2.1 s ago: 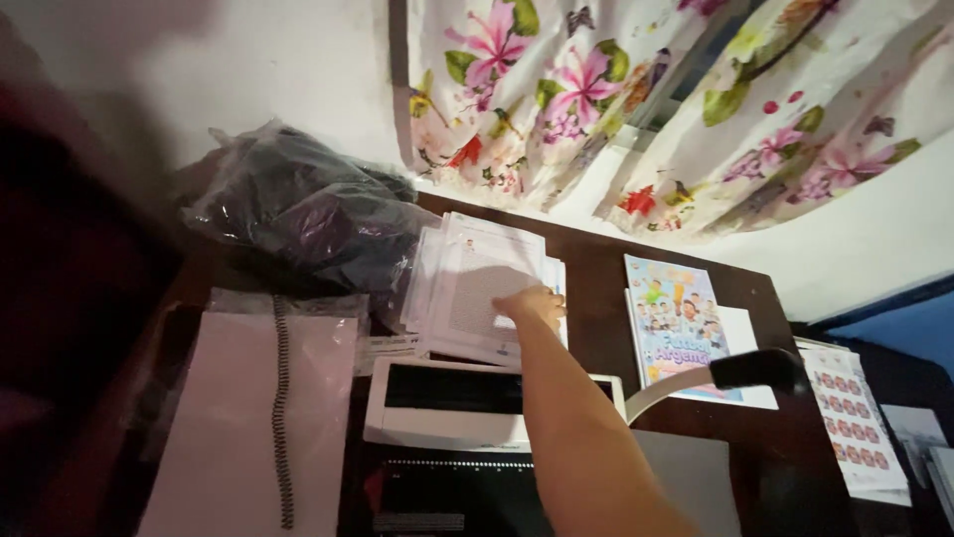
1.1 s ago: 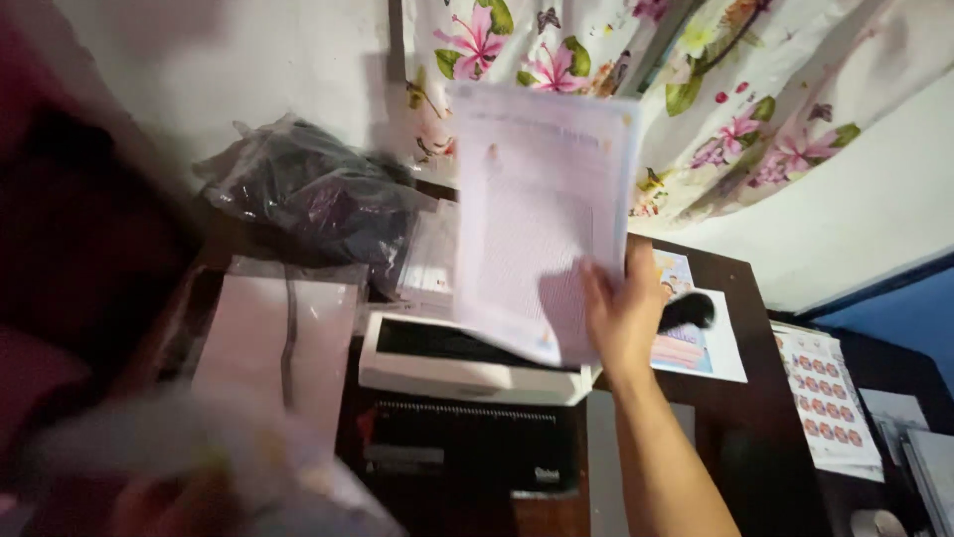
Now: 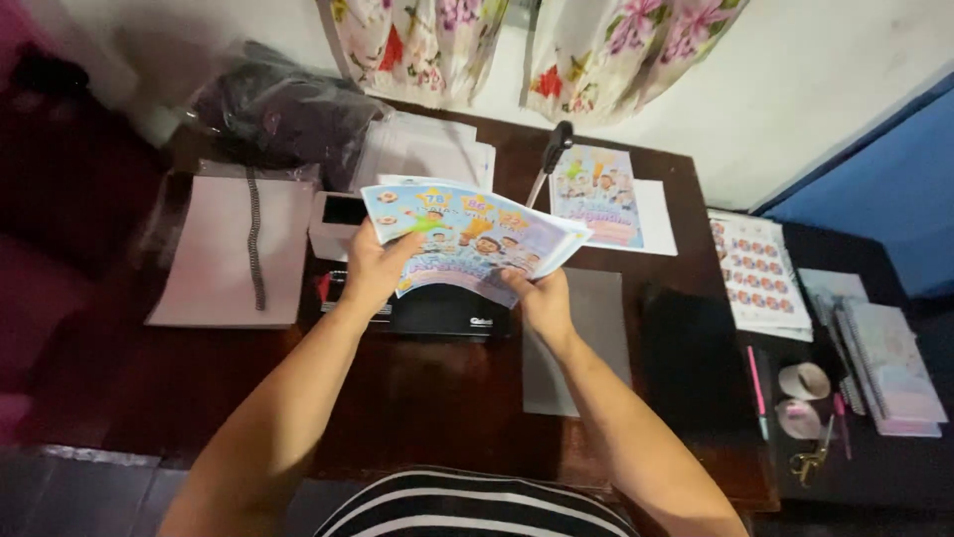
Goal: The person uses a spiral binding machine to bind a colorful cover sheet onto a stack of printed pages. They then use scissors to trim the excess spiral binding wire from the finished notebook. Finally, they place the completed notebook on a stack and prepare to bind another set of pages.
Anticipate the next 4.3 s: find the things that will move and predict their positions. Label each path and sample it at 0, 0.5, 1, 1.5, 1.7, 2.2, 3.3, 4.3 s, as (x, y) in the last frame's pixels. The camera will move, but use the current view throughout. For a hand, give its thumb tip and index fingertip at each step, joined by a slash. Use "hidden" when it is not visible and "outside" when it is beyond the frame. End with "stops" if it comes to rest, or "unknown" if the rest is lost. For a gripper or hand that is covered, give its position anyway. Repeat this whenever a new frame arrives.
colorful Futbol Argentino cover with first pages: (470, 242) (457, 249) (431, 249) (597, 315) (680, 342) (700, 356) (697, 354) (732, 337)
left hand: (419, 244)/(413, 223) (409, 247)/(407, 228) (391, 262)/(390, 246) (554, 331)/(556, 308) (620, 372)/(619, 348) (660, 398)/(647, 357) (678, 416)/(682, 398) (689, 400)/(679, 364)
right hand: (503, 278)/(503, 260) (477, 281)/(484, 263) (472, 295)/(481, 280) (640, 386)/(649, 382) (718, 406)/(727, 397) (734, 404)/(739, 395) (732, 405)/(758, 396) (755, 398)/(753, 382)

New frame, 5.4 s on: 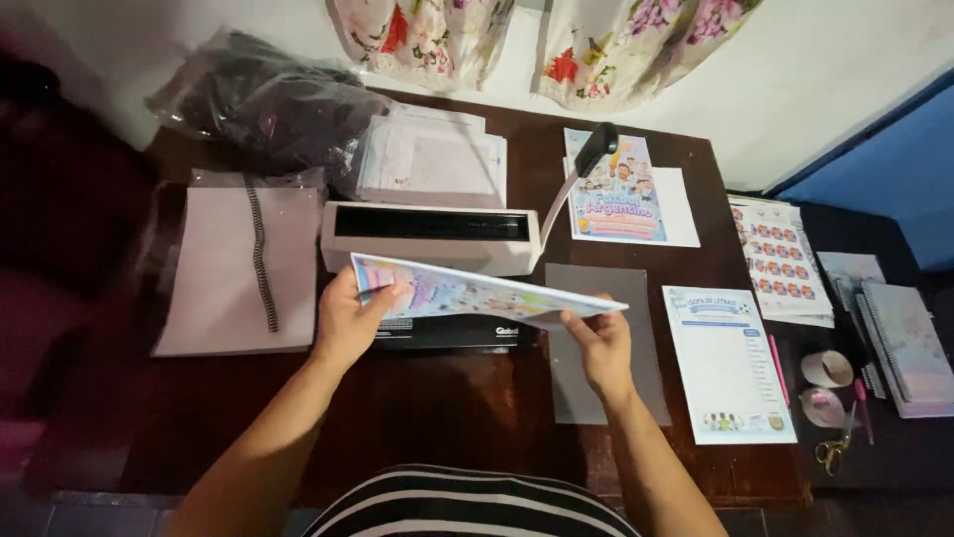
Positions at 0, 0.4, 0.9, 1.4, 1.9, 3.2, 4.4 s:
colorful Futbol Argentino cover with first pages: (480, 295) (488, 290) (485, 343) (483, 336) (478, 323) (464, 319) (452, 321)
left hand: (399, 288)/(392, 276) (414, 289)/(404, 267) (421, 349)/(401, 290) (419, 339)/(404, 292) (414, 328)/(392, 280) (385, 362)/(382, 348) (367, 363)/(366, 352)
right hand: (566, 316)/(573, 306) (548, 316)/(549, 303) (555, 341)/(575, 307) (551, 334)/(560, 305) (543, 324)/(548, 292) (529, 322)/(548, 290) (518, 322)/(544, 287)

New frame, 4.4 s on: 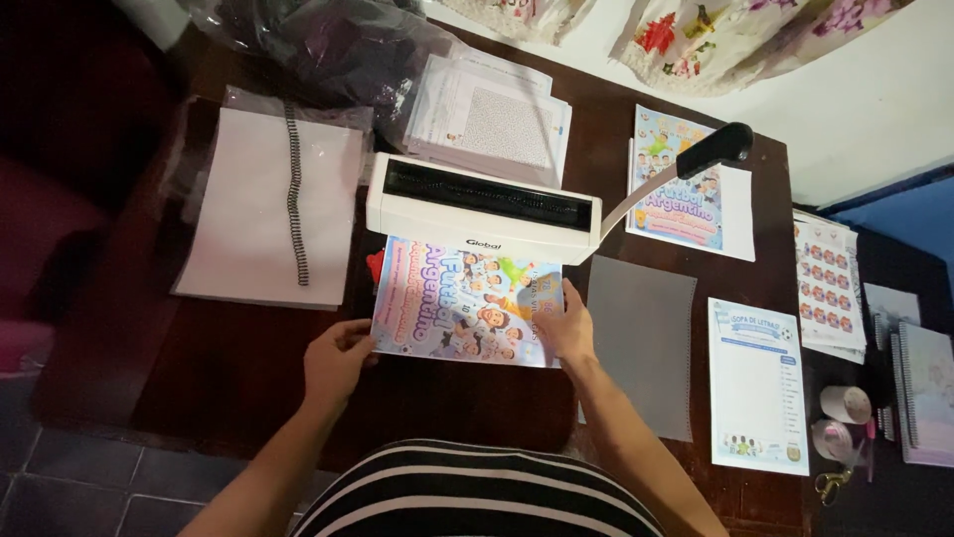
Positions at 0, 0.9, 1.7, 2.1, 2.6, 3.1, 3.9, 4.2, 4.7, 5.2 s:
binding machine lever with black grip: (675, 172) (675, 172) (675, 172) (665, 209) (673, 180) (673, 180) (669, 174) (643, 238) (588, 323) (664, 212)
left hand: (373, 338)/(372, 325) (466, 343)/(484, 308) (466, 339)/(476, 303) (461, 342)/(476, 307) (463, 344)/(479, 305) (454, 370)/(477, 305) (453, 370)/(478, 307) (454, 364)/(474, 305) (451, 354)/(473, 304) (446, 359)/(472, 303)
right hand: (538, 316)/(569, 282) (535, 317)/(567, 283) (754, 208)/(764, 191) (684, 197)/(694, 211) (560, 332)/(568, 321) (549, 346)/(540, 341) (709, 121)/(726, 127) (657, 260)/(670, 271) (590, 356)/(605, 331) (695, 214)/(705, 193)

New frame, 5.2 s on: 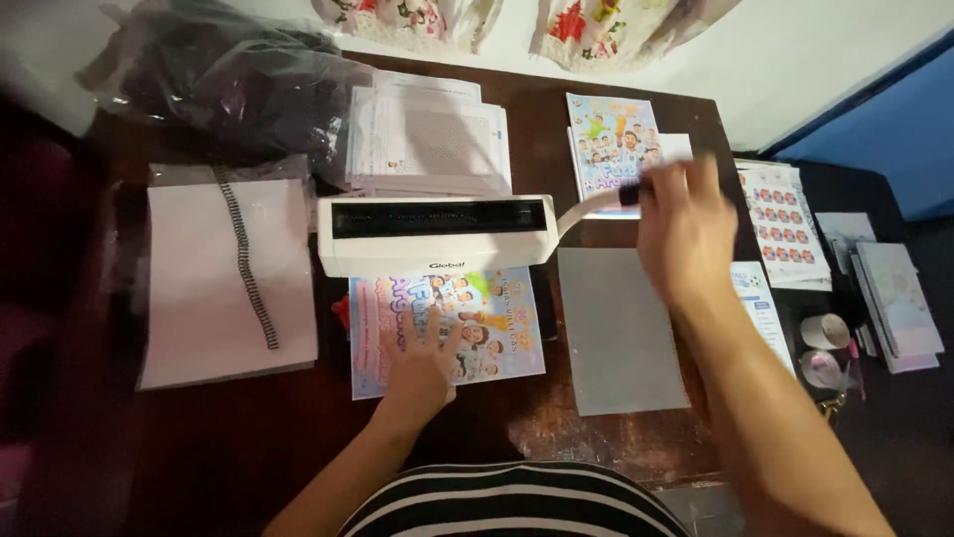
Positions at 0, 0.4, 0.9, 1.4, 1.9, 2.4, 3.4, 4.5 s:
colorful Futbol Argentino cover with first pages: (447, 328) (449, 331) (478, 346) (653, 386) (715, 344) (633, 334) (644, 345) (644, 345)
binding machine lever with black grip: (619, 197) (632, 178) stops
left hand: (446, 383)/(459, 322) (445, 363)/(454, 323) (449, 405)/(455, 378) (536, 417)/(541, 389) (625, 371)/(608, 345) (574, 354)/(552, 324) (643, 395)/(657, 372) (690, 415)/(686, 394)
right hand: (646, 194)/(650, 173) (653, 235)/(689, 183) (697, 484)/(711, 448) (739, 454)/(740, 420) (712, 363)/(712, 346) (644, 350)/(656, 328) (743, 361)/(773, 357) (787, 354)/(788, 351)

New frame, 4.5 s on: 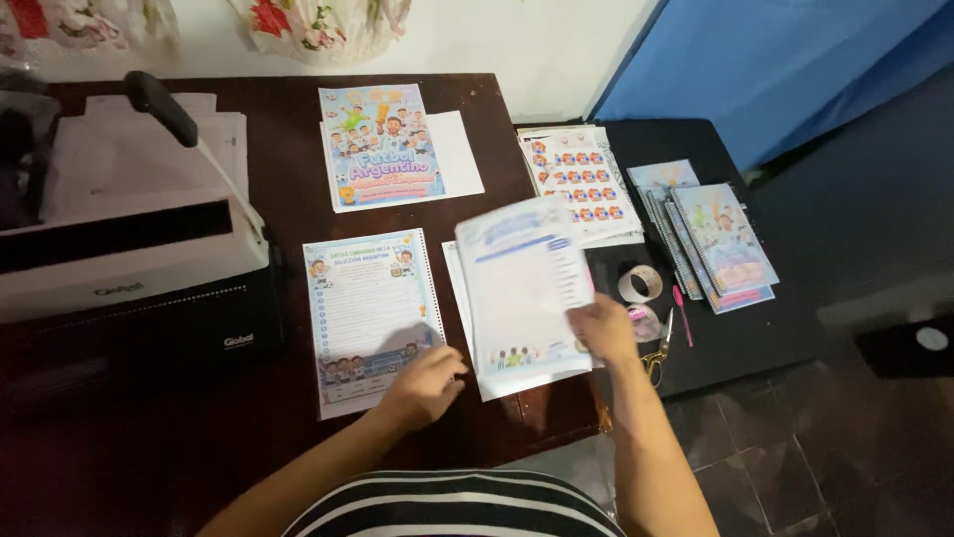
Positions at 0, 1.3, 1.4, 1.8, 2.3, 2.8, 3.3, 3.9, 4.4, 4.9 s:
batch of pages with word search sheet: (529, 295) (215, 314) (219, 318) (232, 379) (208, 357) (196, 359) (192, 364) (176, 372) stops
binding machine lever with black grip: (195, 145) (195, 145) (195, 145) (195, 145) (195, 145) (195, 145) (195, 145) (195, 145) (263, 239) (311, 340)
left hand: (463, 399)/(466, 376) (95, 354)/(85, 332) (98, 362)/(90, 340) (152, 417)/(133, 392) (127, 436)/(88, 404) (158, 424)/(146, 384) (159, 411)/(141, 376) (152, 414)/(156, 373) (153, 408)/(162, 370) (154, 408)/(162, 366)
right hand: (573, 314)/(577, 310) (311, 326)/(313, 318) (310, 335)/(313, 326) (322, 386)/(349, 347) (313, 356)/(336, 322) (304, 357)/(324, 323) (294, 360)/(319, 326) (274, 260)/(300, 243) (276, 249)/(282, 223) (320, 385)/(322, 346)

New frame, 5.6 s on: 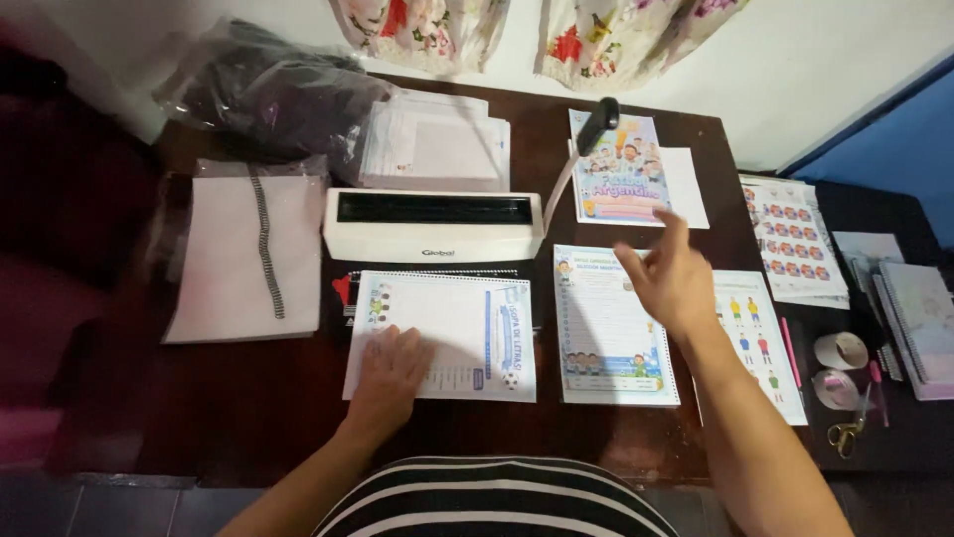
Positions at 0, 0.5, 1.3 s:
stack of printed activity pages: (748, 343) (748, 343) (718, 339)
batch of pages with word search sheet: (443, 337) (560, 285) (591, 322)
left hand: (421, 378)/(427, 347) (509, 331)/(504, 319) (562, 341)/(542, 328)
right hand: (620, 251)/(665, 212) (783, 385)/(809, 369) (766, 378)/(793, 369)

